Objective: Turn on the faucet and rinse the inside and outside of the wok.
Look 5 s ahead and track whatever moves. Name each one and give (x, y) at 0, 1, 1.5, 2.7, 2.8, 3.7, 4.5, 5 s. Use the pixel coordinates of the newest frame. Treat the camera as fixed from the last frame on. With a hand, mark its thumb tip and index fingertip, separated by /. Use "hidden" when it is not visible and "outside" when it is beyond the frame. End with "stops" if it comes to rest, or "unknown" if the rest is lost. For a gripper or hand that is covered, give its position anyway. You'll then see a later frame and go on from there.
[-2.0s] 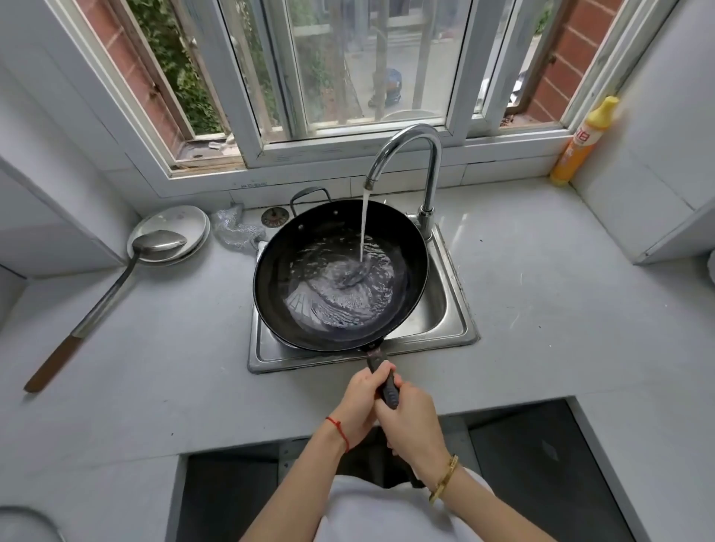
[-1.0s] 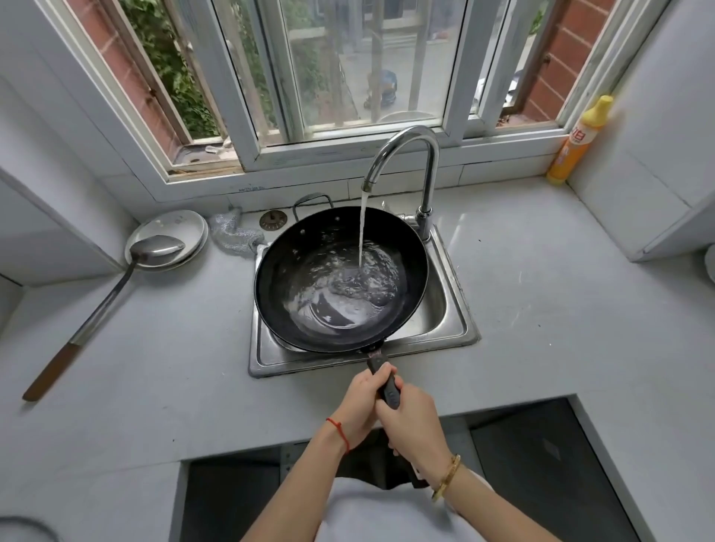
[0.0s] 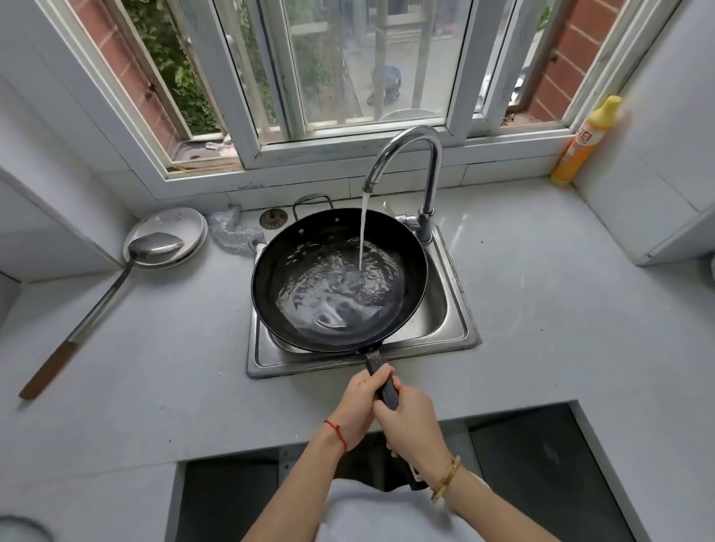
black wok: (340, 280) (297, 267) (278, 259) (317, 263) (325, 266) (362, 257) stops
left hand: (392, 369)/(396, 381) (367, 373)/(353, 389) (348, 363)/(338, 377) (358, 359)/(362, 366) (364, 360)/(367, 368) (385, 344)/(382, 349) (384, 336)/(383, 341) (383, 335)/(384, 340)
right hand: (379, 398)/(378, 407) (348, 407)/(350, 409) (333, 397)/(354, 402) (345, 396)/(362, 409) (349, 400)/(362, 413) (367, 372)/(375, 387) (368, 364)/(377, 380) (367, 365)/(375, 381)

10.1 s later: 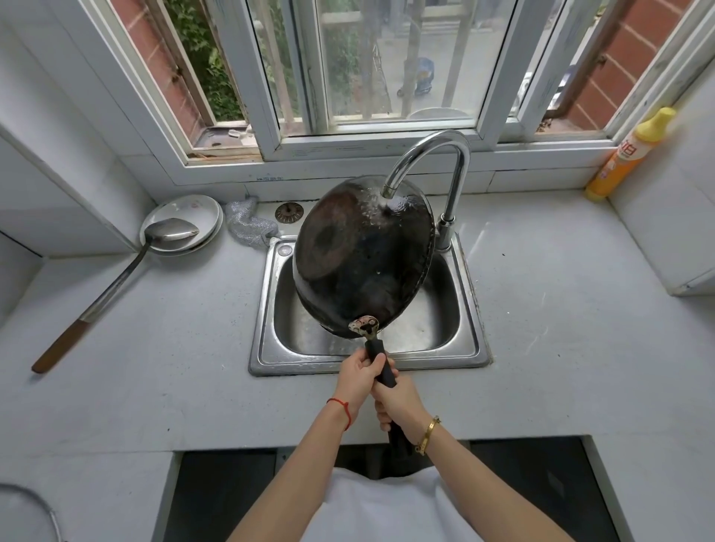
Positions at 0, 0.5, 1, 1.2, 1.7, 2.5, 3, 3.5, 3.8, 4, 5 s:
black wok: (364, 256) (360, 263) (345, 267) (338, 269) (326, 266) (331, 250) (363, 257) (364, 270) (357, 283) (357, 287) (356, 289)
left hand: (384, 356)/(385, 351) (379, 363)/(383, 359) (368, 369)/(372, 365) (363, 370)/(368, 368) (357, 369)/(366, 366) (383, 357)/(394, 355) (399, 369)/(404, 358) (401, 380)/(409, 364) (392, 393)/(402, 378) (391, 397)/(399, 381) (379, 398)/(387, 392)
right hand: (368, 382)/(374, 395) (363, 391)/(369, 403) (352, 393)/(357, 405) (347, 397)/(352, 409) (347, 395)/(352, 404) (379, 386)/(377, 399) (387, 388)/(386, 391) (386, 393)/(389, 399) (377, 404)/(377, 420) (377, 410)/(376, 429) (364, 414)/(371, 426)

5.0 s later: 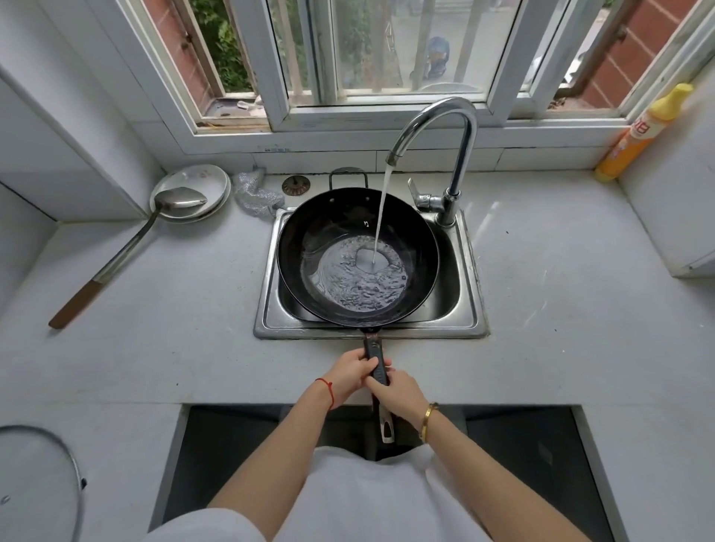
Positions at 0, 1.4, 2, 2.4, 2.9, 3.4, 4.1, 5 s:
black wok: (359, 257) (359, 254) (361, 255) (360, 256) (359, 256) (357, 257) (358, 258) (335, 243)
left hand: (377, 361)/(386, 357) (376, 363)/(386, 357) (376, 363)/(385, 356) (374, 363)/(385, 357) (378, 358)/(388, 358) (381, 356)/(388, 354) (386, 355)/(391, 355) (384, 348)/(386, 347)
right hand: (363, 376)/(368, 387) (425, 195)/(401, 196) (436, 201)/(416, 197) (411, 291)/(405, 305) (365, 385)/(364, 391) (366, 378)/(366, 387) (371, 376)/(372, 380) (365, 371)/(367, 384)

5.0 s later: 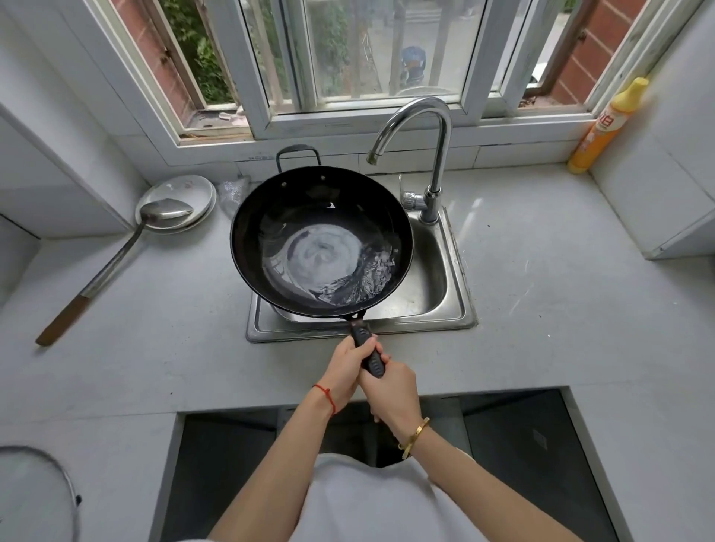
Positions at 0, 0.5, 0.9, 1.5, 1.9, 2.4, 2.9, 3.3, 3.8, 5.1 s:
black wok: (322, 241) (330, 246) (311, 230) (306, 206) (316, 189) (303, 192) (296, 201) (300, 202) (306, 194) (313, 201)
left hand: (376, 341)/(378, 340) (388, 337)/(390, 337) (374, 334)/(372, 335) (364, 324)/(357, 326) (354, 311)/(345, 316) (345, 322)/(338, 323) (341, 327)/(334, 329) (345, 327)/(337, 328) (349, 323)/(342, 325) (365, 327)/(358, 328)
right hand: (358, 364)/(360, 377) (373, 372)/(378, 382) (357, 373)/(363, 383) (335, 359)/(361, 371) (321, 337)/(347, 365) (312, 345)/(339, 371) (309, 349)/(336, 377) (313, 346)/(339, 377) (317, 348)/(346, 372) (336, 356)/(368, 371)

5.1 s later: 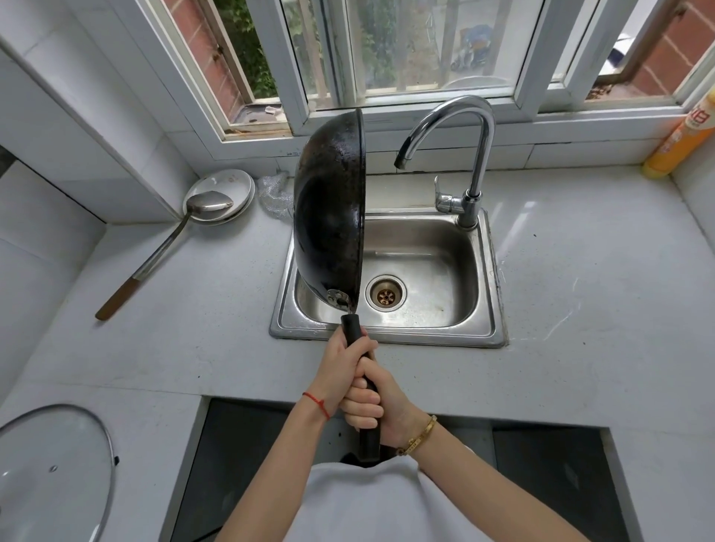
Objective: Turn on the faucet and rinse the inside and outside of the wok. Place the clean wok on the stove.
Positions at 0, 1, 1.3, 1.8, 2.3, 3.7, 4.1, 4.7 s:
black wok: (331, 209) (294, 216) (273, 237) (225, 237) (234, 222) outside hidden hidden
left hand: (375, 341)/(368, 342) (366, 324)/(371, 322) (345, 341)/(354, 332) (287, 367)/(297, 360) (286, 421)/(297, 411) outside outside outside
right hand: (341, 369)/(370, 390) (350, 369)/(356, 374) (330, 378)/(329, 385) (260, 398)/(262, 398) (258, 432)/(264, 430) outside outside outside

